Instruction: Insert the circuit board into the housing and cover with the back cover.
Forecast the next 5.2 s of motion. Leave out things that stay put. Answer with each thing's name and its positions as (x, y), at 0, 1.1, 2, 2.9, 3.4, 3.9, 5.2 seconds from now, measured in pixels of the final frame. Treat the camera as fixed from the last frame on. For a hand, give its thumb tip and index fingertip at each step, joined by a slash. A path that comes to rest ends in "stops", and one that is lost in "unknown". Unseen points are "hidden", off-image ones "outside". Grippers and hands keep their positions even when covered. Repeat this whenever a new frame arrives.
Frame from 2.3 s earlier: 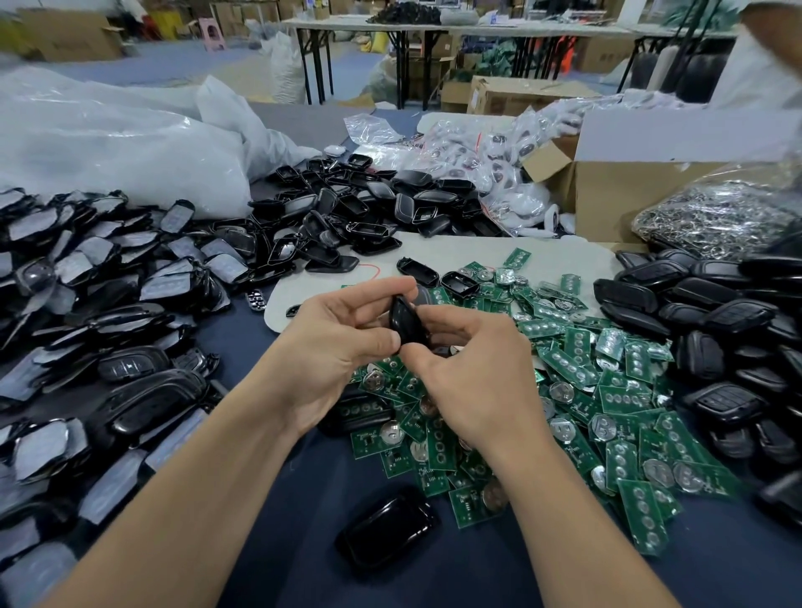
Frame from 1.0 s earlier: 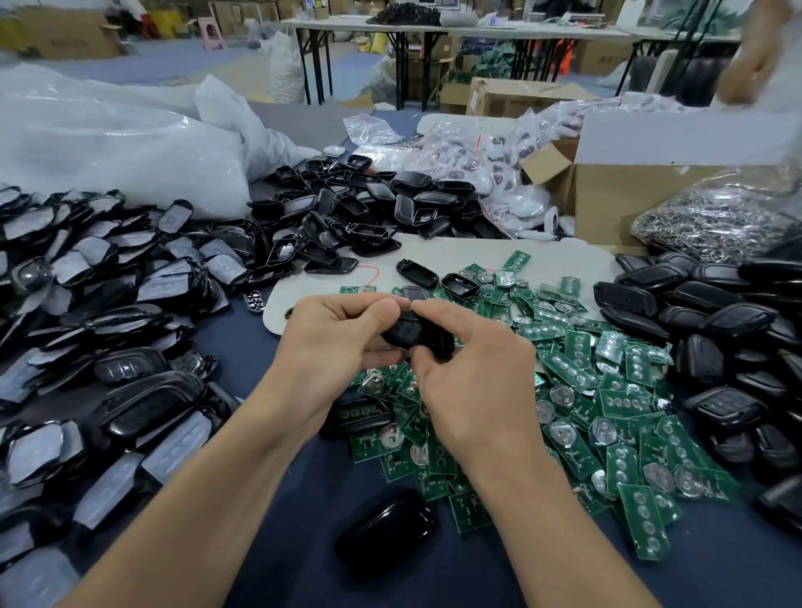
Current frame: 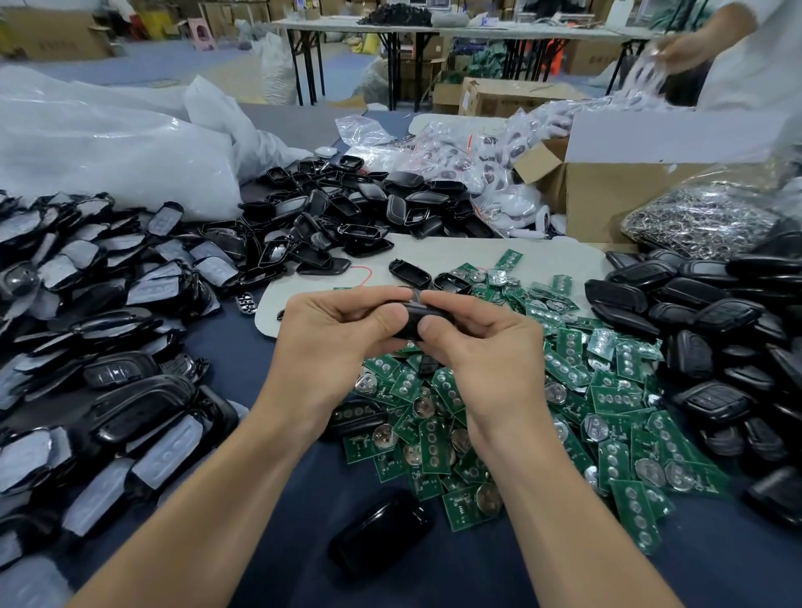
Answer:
black key fob: (419, 318) (409, 321) (419, 310) (416, 305) (412, 316) (556, 262) hidden
left hand: (404, 307)/(415, 286) (403, 321)/(414, 294) (396, 318)/(409, 289) (420, 301)/(431, 282) (405, 302)/(433, 293) (334, 269)/(374, 285) (420, 340)/(429, 278)
right hand: (416, 321)/(417, 297) (408, 323)/(414, 293) (412, 320)/(422, 288) (407, 327)/(398, 316) (395, 342)/(390, 327) (552, 278)/(513, 274) (474, 313)/(474, 270)

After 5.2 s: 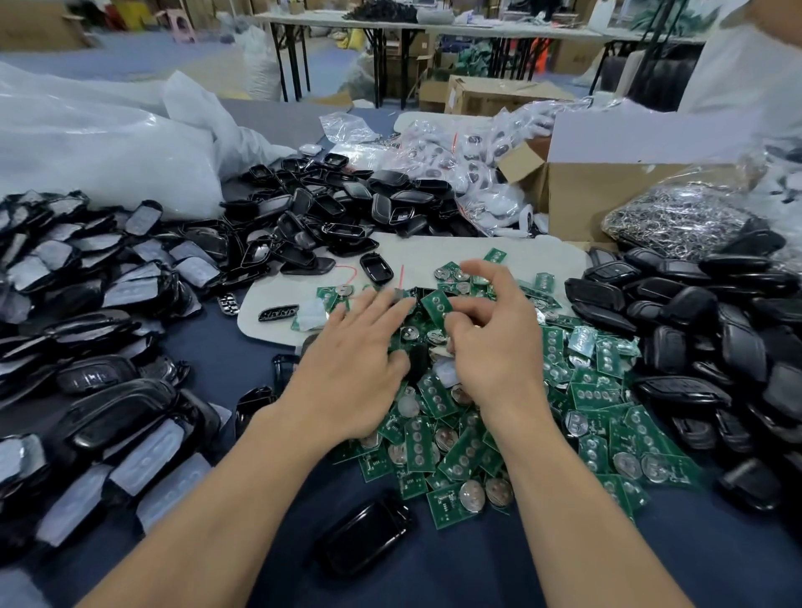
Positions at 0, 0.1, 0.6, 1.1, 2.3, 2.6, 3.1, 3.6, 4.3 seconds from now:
black key fob housing: hidden hidden (380, 304) (382, 297) (377, 345) (369, 353) (397, 310) (395, 323) (396, 327)
green circuit board: (436, 307) (436, 307) (449, 326) (437, 307) (419, 309) (395, 341) (440, 308) (404, 330) (397, 338)
left hand: (402, 341)/(411, 279) (405, 339)/(410, 286) (343, 288)/(370, 279) (348, 312)/(365, 279) (379, 302)/(391, 291) (383, 300)/(401, 310) (373, 323)/(376, 293) (382, 337)/(392, 309) (387, 335)/(394, 312)
right hand: (456, 313)/(455, 272) (456, 314)/(439, 275) (444, 286)/(448, 288) (426, 319)/(445, 303) (419, 331)/(435, 295) (393, 367)/(392, 339) (433, 333)/(454, 303) (413, 328)/(409, 314) (403, 335)/(422, 324)

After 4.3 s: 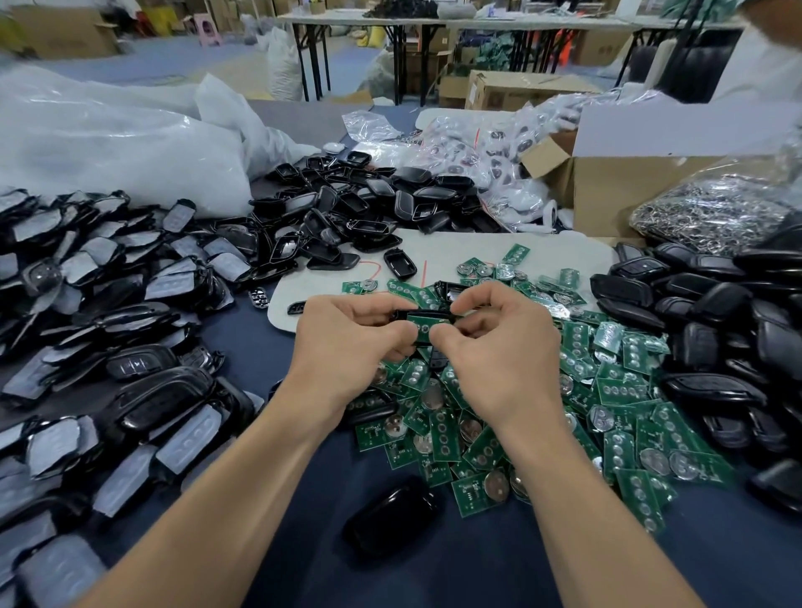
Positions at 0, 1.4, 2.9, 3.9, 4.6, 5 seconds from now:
black key fob housing: (422, 318) (150, 218) (360, 283) (364, 287) (412, 302) (425, 301)
green circuit board: (424, 328) (146, 211) (363, 283) (365, 282) (416, 299) hidden
black back cover with grey pad: hidden hidden (387, 336) (415, 304) (425, 301) (434, 300)
left hand: (414, 326)/(422, 303) (156, 228)/(144, 207) (362, 289)/(369, 283) (365, 285)/(375, 279) (401, 317)/(431, 292) (385, 344)/(438, 309)
right hand: (430, 326)/(449, 315) (305, 336)/(282, 337) (406, 344)/(402, 332) (409, 315)/(408, 300) (403, 323)/(407, 299) (410, 313)/(411, 287)

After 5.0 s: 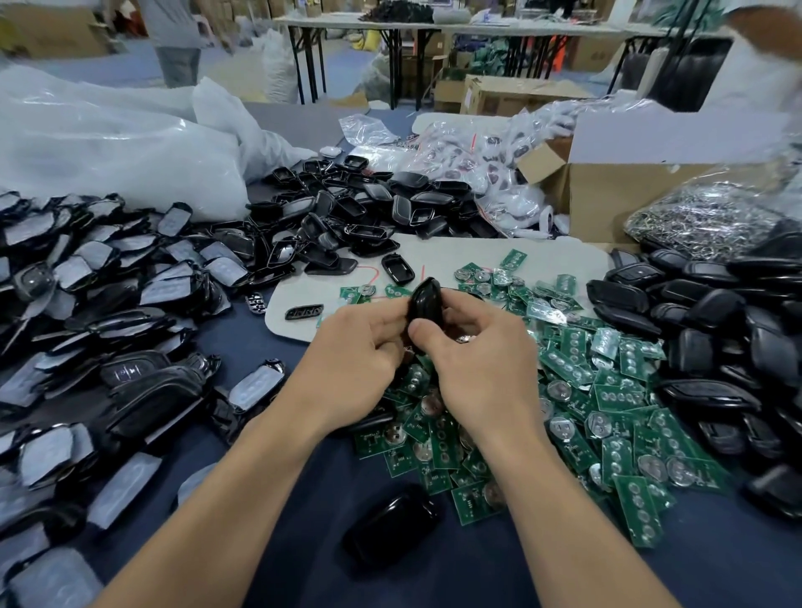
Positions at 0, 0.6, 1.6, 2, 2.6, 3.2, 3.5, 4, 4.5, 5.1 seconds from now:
black key fob housing: (422, 307) (410, 310) (403, 326) (413, 342) (407, 324) (409, 305) (399, 308) (389, 324) (645, 215) hidden
black back cover with grey pad: (431, 306) (419, 309) (411, 324) (418, 340) (410, 319) (413, 300) (402, 305) (392, 321) (645, 215) hidden
black key fob housing: (458, 298) (458, 298) (458, 298) (458, 298) (458, 298) (458, 298) (458, 298) (458, 298) (458, 298) (432, 306)
left hand: (382, 350)/(435, 315) (415, 333)/(410, 271) (411, 346)/(403, 293) (394, 321)/(402, 304) (396, 310)/(401, 292) (412, 312)/(414, 276) (405, 290)/(416, 279) (387, 288)/(406, 294) (321, 264)/(361, 280) (298, 263)/(328, 271)
right hand: (407, 320)/(408, 293) (409, 335)/(399, 303) (405, 357)/(399, 309) (403, 357)/(382, 304) (415, 323)/(403, 303) (416, 313)/(418, 298) (400, 327)/(395, 312) (388, 338)/(383, 319) (580, 253)/(529, 233) (440, 313)/(408, 279)

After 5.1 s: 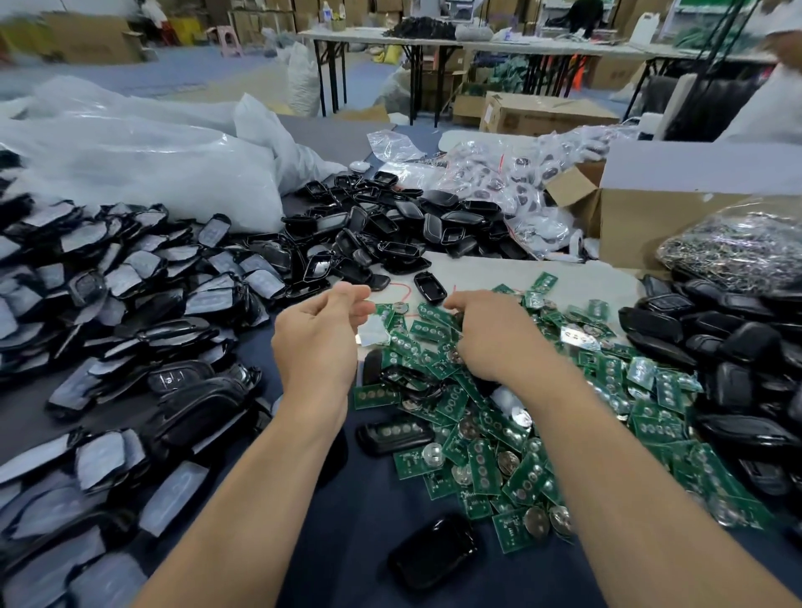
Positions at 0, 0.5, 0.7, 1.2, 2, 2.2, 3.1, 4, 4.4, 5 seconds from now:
black key fob housing: (473, 332) (449, 337) (416, 325) (383, 315) (439, 331) (438, 331) (455, 318) (462, 338) (463, 336) (464, 344)
green circuit board: hidden hidden (450, 331) (442, 322) (467, 344) (475, 340) (472, 339) (461, 347) (462, 341) (465, 339)
left hand: (340, 282)/(370, 291) (466, 365)/(463, 295) (407, 329)/(418, 292) (371, 316)/(370, 304) (427, 324)/(431, 308) (423, 332)/(425, 305) (448, 338)/(459, 313) (441, 366)/(462, 327) (444, 364)/(469, 322) (456, 356)/(475, 332)
right hand: (474, 335)/(441, 299) (457, 330)/(455, 308) (484, 326)/(464, 302) (465, 339)/(457, 325) (471, 309)/(455, 321) (474, 328)/(476, 294) (480, 329)/(484, 328) (466, 331)/(476, 333) stops

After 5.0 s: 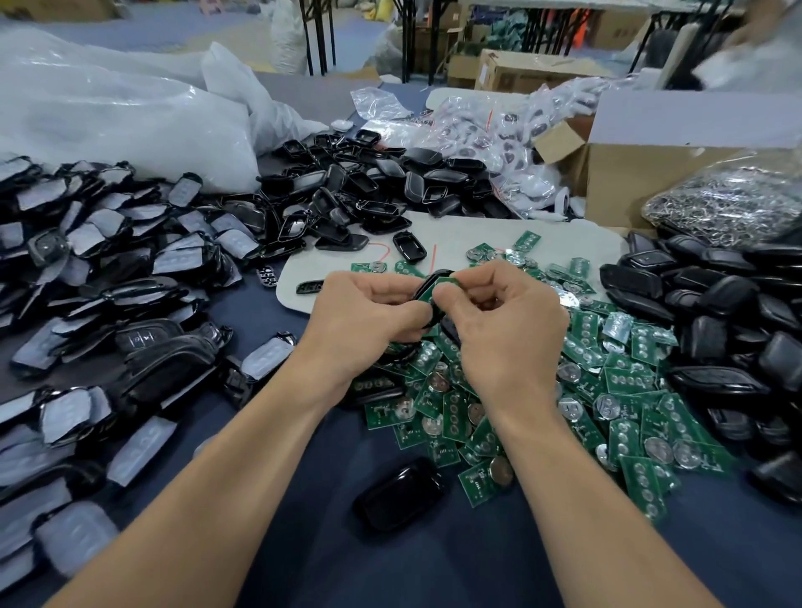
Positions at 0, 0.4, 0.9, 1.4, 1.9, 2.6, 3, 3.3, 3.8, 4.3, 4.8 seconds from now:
black key fob housing: (432, 296) (431, 296) (428, 299) (219, 208) (168, 215) (391, 304) (374, 292) (375, 291) (377, 289) (410, 295) (413, 299)
green circuit board: (435, 292) (430, 292) (429, 300) (216, 207) (167, 215) (390, 287) (374, 278) (375, 282) (378, 289) hidden hidden
black back cover with grey pad: (267, 359) (267, 359) (267, 359) (267, 359) (332, 335) (428, 301) (419, 300) (416, 302) (430, 289) (424, 295) (423, 298)
left hand: (429, 311)/(445, 284) (420, 313)/(429, 292) (421, 318)/(442, 298) (229, 226)/(216, 199) (190, 234)/(175, 208) (403, 306)/(422, 283) (407, 288)/(411, 280) (406, 287)/(413, 290) (366, 279)/(399, 268) (405, 280)/(438, 259) (416, 314)/(436, 263)
right hand: (437, 281)/(450, 286) (423, 282)/(436, 285) (430, 294)/(433, 299) (348, 315)/(317, 311) (293, 335)/(288, 331) (427, 307)/(436, 306) (431, 294)/(425, 305) (424, 313)/(417, 298) (431, 304)/(433, 289) (409, 321)/(421, 290) (412, 329)/(425, 293)

